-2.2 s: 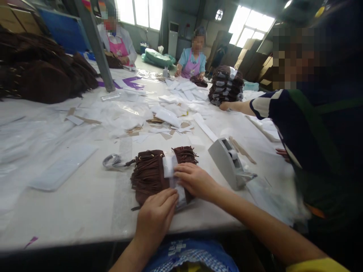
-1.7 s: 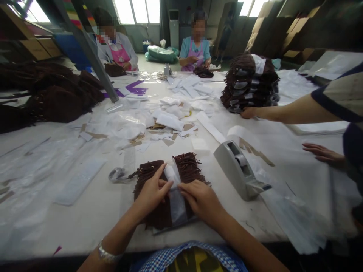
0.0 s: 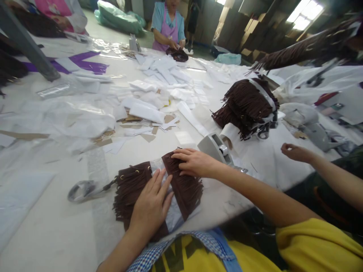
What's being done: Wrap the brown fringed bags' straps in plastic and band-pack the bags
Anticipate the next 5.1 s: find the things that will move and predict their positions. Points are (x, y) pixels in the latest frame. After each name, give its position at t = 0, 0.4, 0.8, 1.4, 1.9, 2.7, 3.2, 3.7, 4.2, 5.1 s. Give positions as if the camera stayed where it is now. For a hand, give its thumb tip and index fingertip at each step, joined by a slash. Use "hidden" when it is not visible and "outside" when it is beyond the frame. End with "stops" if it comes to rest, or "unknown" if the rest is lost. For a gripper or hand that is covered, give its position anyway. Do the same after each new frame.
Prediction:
brown fringed bag with white band: (161, 193) (161, 193) (160, 193) (160, 193) (162, 195) (162, 191) (165, 195) (163, 197) (161, 198) (161, 201)
left hand: (171, 193)/(172, 176) (171, 193)/(171, 177) (171, 193)/(171, 177) (171, 193)/(171, 177) (171, 194)/(171, 177) (172, 193)/(172, 177) (173, 194)/(174, 177) (88, 228)/(96, 221) (122, 195)/(130, 191) (85, 247)/(97, 244)
right hand: (180, 175)/(179, 171) (186, 165)/(179, 163) (186, 158)/(187, 155) (183, 151)/(182, 152) (168, 158)/(167, 158) (187, 157)/(182, 154) (204, 176)/(200, 175) (196, 187)/(191, 187) (174, 199)/(165, 194) (175, 198)/(165, 195)

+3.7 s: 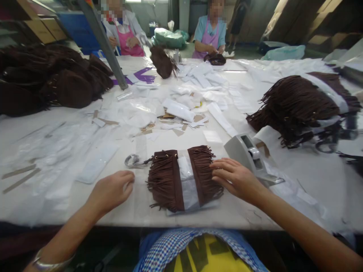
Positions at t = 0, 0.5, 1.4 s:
left hand: (134, 182)/(138, 180) (155, 168)/(160, 168) (131, 192)/(137, 195)
right hand: (215, 178)/(210, 177) (193, 183)/(186, 177) (194, 183)/(186, 178)

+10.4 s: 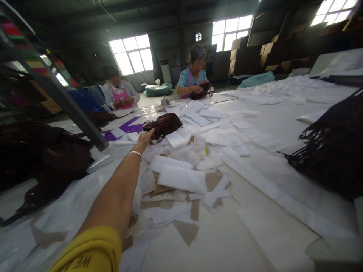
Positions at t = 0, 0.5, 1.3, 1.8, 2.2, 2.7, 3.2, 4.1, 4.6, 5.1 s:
left hand: (154, 131)/(152, 131) (147, 112)/(148, 114) unknown

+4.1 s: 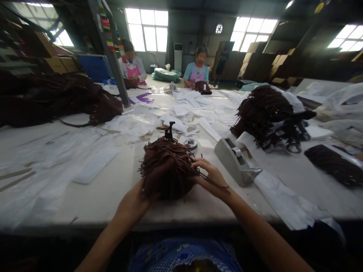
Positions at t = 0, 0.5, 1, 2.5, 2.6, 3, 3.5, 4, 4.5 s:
brown fringed bag: (168, 168) (169, 170) (175, 175) (180, 180) (181, 183) (175, 173) (174, 173) (177, 178) (165, 178)
left hand: (157, 190)/(153, 180) (156, 185)/(150, 174) (156, 195)/(166, 183) unknown
right hand: (191, 177)/(193, 172) (206, 161)/(203, 157) (199, 192)/(194, 185) (194, 138)/(194, 147) (195, 135)/(195, 147) (183, 131)/(186, 141) (200, 186)/(200, 169) (195, 179)/(196, 176) (200, 188)/(202, 175)

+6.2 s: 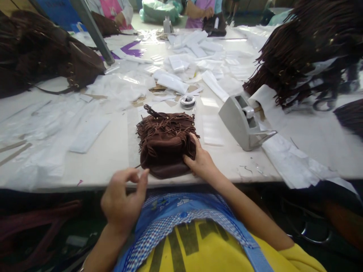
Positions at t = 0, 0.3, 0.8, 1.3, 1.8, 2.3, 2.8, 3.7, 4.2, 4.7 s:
left hand: (152, 174)/(144, 164) (181, 185)/(183, 165) (179, 181)/(180, 166) (175, 187)/(180, 175) (147, 149)/(149, 158) (142, 145)/(146, 146) (140, 142)/(147, 147) (137, 164)/(143, 163) (158, 170)/(162, 155) (174, 161)/(180, 144)
right hand: (186, 156)/(190, 133) (196, 151)/(199, 135) (202, 152)/(198, 149) (176, 153)/(163, 140) (180, 163)/(166, 153) (181, 162)/(167, 155) (178, 160)/(166, 153) (178, 160)/(162, 156) (169, 167)/(162, 159) (189, 158)/(195, 145)

